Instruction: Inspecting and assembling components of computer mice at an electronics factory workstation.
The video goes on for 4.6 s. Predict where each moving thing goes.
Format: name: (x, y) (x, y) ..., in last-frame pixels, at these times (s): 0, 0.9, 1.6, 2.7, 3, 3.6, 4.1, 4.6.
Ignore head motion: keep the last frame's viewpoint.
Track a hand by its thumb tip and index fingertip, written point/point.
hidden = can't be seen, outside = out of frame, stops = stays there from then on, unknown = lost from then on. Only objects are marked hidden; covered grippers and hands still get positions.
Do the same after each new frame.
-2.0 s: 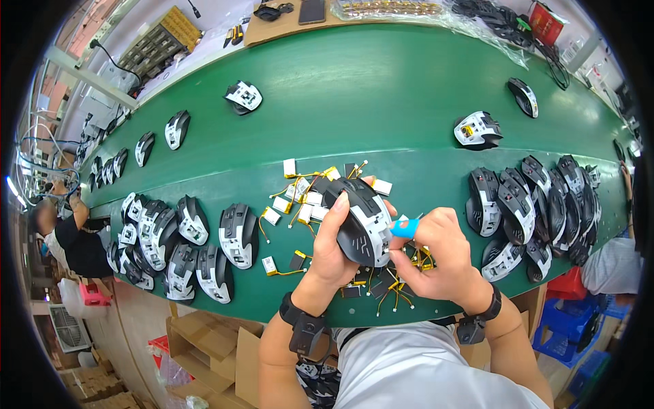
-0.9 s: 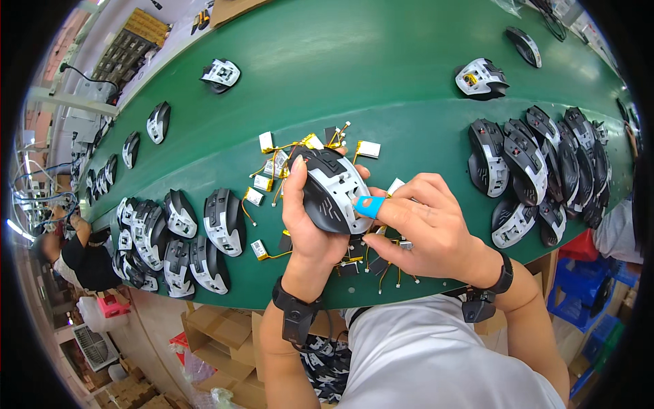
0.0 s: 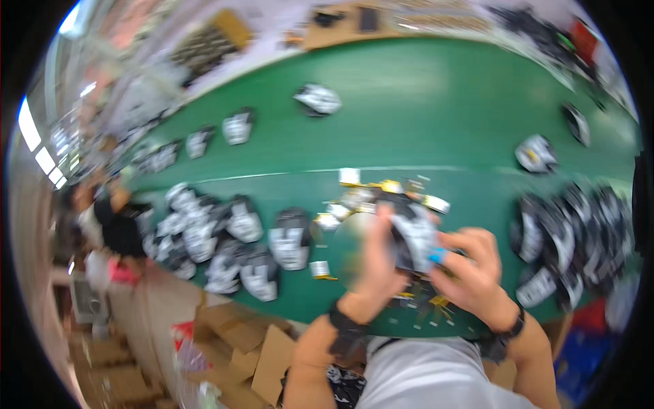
black and silver mouse: (411, 235) (432, 226) (417, 216) (435, 251) (412, 231) (412, 235) (415, 230) (416, 231)
left hand: (376, 204)/(418, 198) (425, 203)/(440, 207) (393, 202)/(415, 173) (421, 271)/(447, 200) (376, 206)/(415, 192) (386, 212)/(430, 199) (384, 202)/(432, 193) (394, 222)/(423, 190)
right hand: (434, 269)/(442, 256) (452, 266)/(468, 262) (459, 238)/(466, 207) (452, 245)/(450, 215) (454, 249)/(452, 234) (438, 275)/(444, 262) (443, 268)/(456, 255) (454, 255)/(466, 245)

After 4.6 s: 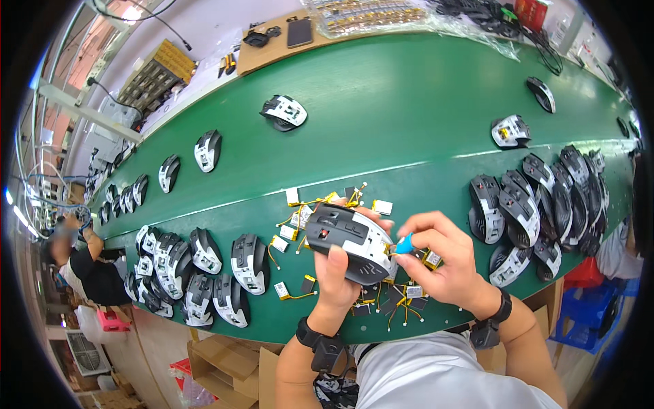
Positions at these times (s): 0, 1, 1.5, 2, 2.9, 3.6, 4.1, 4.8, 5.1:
black and silver mouse: (353, 243) (351, 242) (358, 246) (357, 245) (353, 248) (368, 248) (358, 245) (384, 118) (404, 113)
black and silver mouse: (284, 112) (284, 112) (284, 112) (284, 112) (284, 112) (284, 112) (284, 112) (284, 112) (315, 105)
small silver battery with yellow tape and wires: (432, 259) (377, 246) (383, 259) (387, 257) (378, 266) (390, 269) (372, 266) (388, 127) (408, 121)
small silver battery with yellow tape and wires: hidden hidden hidden hidden hidden hidden hidden (389, 240) (386, 209)
left hand: (325, 241)/(355, 201) (306, 228)/(352, 205) (309, 234)/(358, 204) (320, 228)/(362, 205) (308, 228)/(363, 210) (336, 235)/(376, 211) (305, 224)/(363, 207) (370, 112)/(357, 98) (342, 91)/(312, 70)
right hand: (400, 258)/(408, 246) (402, 265)/(390, 257) (405, 270)/(400, 267) (396, 276)/(403, 260) (389, 284)/(390, 271) (390, 277)/(404, 253) (381, 289)/(389, 275) (388, 254)/(389, 232) (398, 231)/(399, 216)

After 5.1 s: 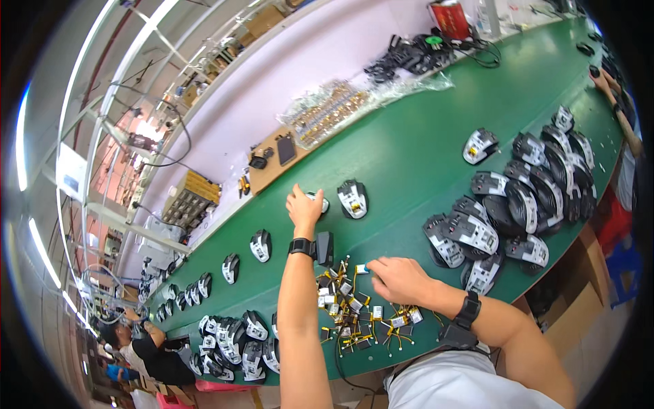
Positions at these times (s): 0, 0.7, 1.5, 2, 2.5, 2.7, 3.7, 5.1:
black and silver mouse: (318, 203) (304, 217) (339, 273) (344, 272) (345, 279) (338, 282) (346, 282) (336, 297)
left hand: (324, 192)/(300, 182) (332, 223)/(297, 194) (350, 281)/(347, 244) (347, 281)/(351, 248) (334, 271)/(345, 250) (327, 273)/(343, 250) (323, 283)/(340, 270) (322, 304)/(331, 267)
right hand: (377, 281)/(375, 271) (397, 299)/(385, 290) (385, 264)/(381, 259) (383, 264)/(378, 258) (384, 264)/(387, 260) (387, 268)/(390, 264) (361, 294)/(365, 290) (373, 287)/(375, 286)

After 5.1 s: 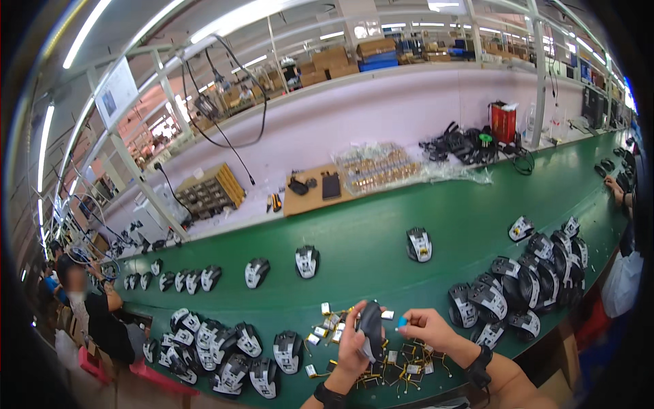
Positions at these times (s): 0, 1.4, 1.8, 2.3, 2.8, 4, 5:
small silver battery with yellow tape and wires: hidden (410, 341) (410, 347) (409, 345) (407, 344) (428, 343) (419, 338)
left hand: (359, 333)/(366, 302) (351, 316)/(369, 300) (358, 315)/(373, 302) (359, 316)/(377, 306) (358, 315)/(376, 306) stops
right hand: (400, 329)/(399, 329) (398, 345)/(399, 337) (398, 348)/(395, 339) (399, 349)/(395, 341) (395, 349)/(396, 342) (443, 342)/(437, 335) (402, 337)/(408, 333)

